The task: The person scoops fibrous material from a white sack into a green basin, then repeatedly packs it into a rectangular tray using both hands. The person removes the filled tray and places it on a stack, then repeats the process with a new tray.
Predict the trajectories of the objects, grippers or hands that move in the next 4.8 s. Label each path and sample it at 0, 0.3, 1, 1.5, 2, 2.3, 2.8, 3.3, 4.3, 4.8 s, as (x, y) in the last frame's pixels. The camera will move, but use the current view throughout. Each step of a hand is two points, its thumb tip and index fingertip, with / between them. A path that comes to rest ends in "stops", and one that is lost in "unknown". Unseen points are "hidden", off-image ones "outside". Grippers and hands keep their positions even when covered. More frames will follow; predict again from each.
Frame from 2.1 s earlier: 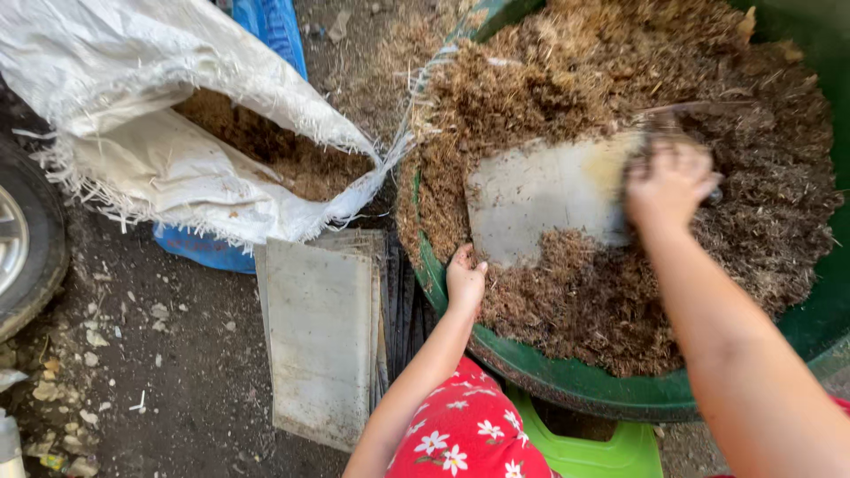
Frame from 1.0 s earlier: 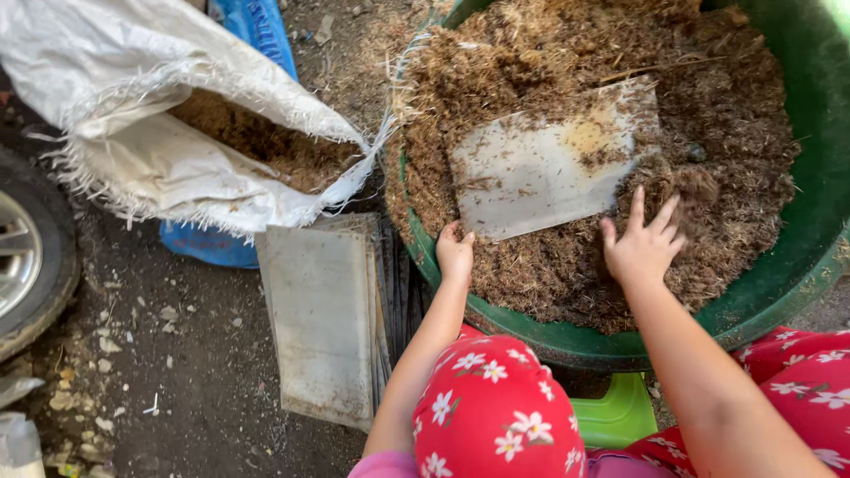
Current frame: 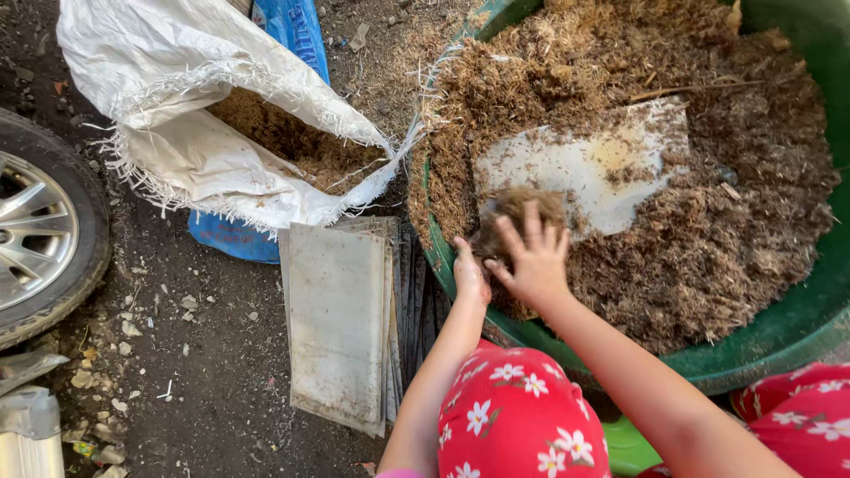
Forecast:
gray rectangular metal tray: (584, 173) (589, 181) (581, 190) (562, 193) (576, 113) (630, 32) (506, 161) (525, 177) (553, 223) (565, 218)
handful of brown fiber: (518, 223) (527, 142) (519, 197) (680, 151) (618, 225) (626, 220) (641, 211) (657, 201) (666, 203) (541, 176)
left hand: (454, 234)/(476, 236) (468, 239)/(476, 245) (485, 245)/(471, 239) (484, 233)/(472, 224) (480, 104)/(466, 83) (492, 50)/(522, 22) (399, 172)/(400, 162) (444, 200)/(423, 179) (467, 235)/(452, 237) (468, 241)/(452, 231)
right hand: (495, 264)/(504, 223) (509, 188)/(515, 175) (491, 221)/(487, 190) (654, 164)/(670, 132) (584, 233)/(623, 197) (548, 275)/(582, 208) (564, 278)/(577, 213) (611, 222)/(652, 185) (628, 226)/(658, 201) (526, 202)/(535, 181)

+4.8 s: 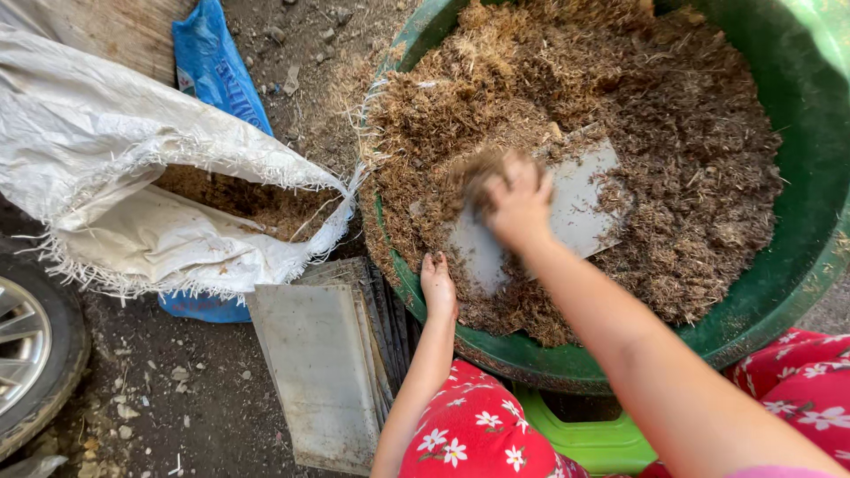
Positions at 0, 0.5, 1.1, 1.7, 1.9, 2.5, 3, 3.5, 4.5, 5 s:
gray rectangular metal tray: (531, 216) (532, 217) (527, 219) (536, 207) (537, 206) (549, 206) (539, 206) stops
handful of brown fiber: (498, 181) (522, 178) (616, 147) (513, 265) (598, 209) (450, 232) (589, 242) (464, 233) (493, 176) (554, 251)
left hand: (441, 258)/(425, 250) (439, 260)/(425, 253) (436, 254)/(429, 254) (412, 256)/(444, 256) (415, 252)/(441, 251) (406, 255)/(437, 246) (440, 241)/(439, 246) (425, 245)/(444, 242) (422, 247)/(442, 254) (436, 251)/(446, 255)
right hand: (489, 209)/(493, 187) (512, 209)/(513, 177) (596, 170)/(615, 123) (508, 287)/(477, 278) (589, 209)/(567, 210) (452, 255)/(429, 231) (575, 272)/(552, 239) (456, 263)/(437, 239) (469, 195)/(473, 164) (537, 266)/(522, 241)

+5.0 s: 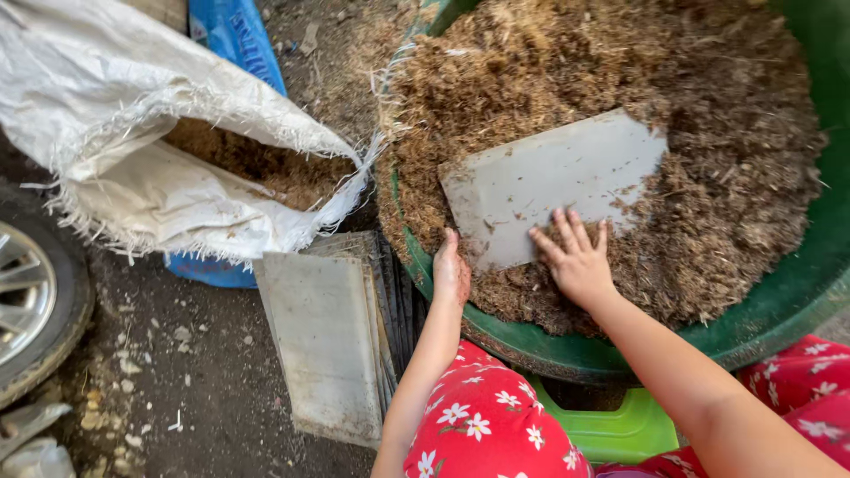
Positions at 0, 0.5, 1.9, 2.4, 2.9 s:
gray rectangular metal tray: (554, 189) (523, 195) (466, 131) (295, 198) (312, 308)
handful of brown fiber: (568, 239) (510, 208) hidden hidden hidden
left hand: (447, 230)/(457, 234) (438, 235)/(430, 232) (380, 171)/(367, 147) (238, 284)/(232, 276) (309, 385)/(317, 372)
right hand: (549, 253)/(536, 227) (485, 224)/(476, 201) (609, 194)/(620, 162) (605, 176)/(606, 137) unknown

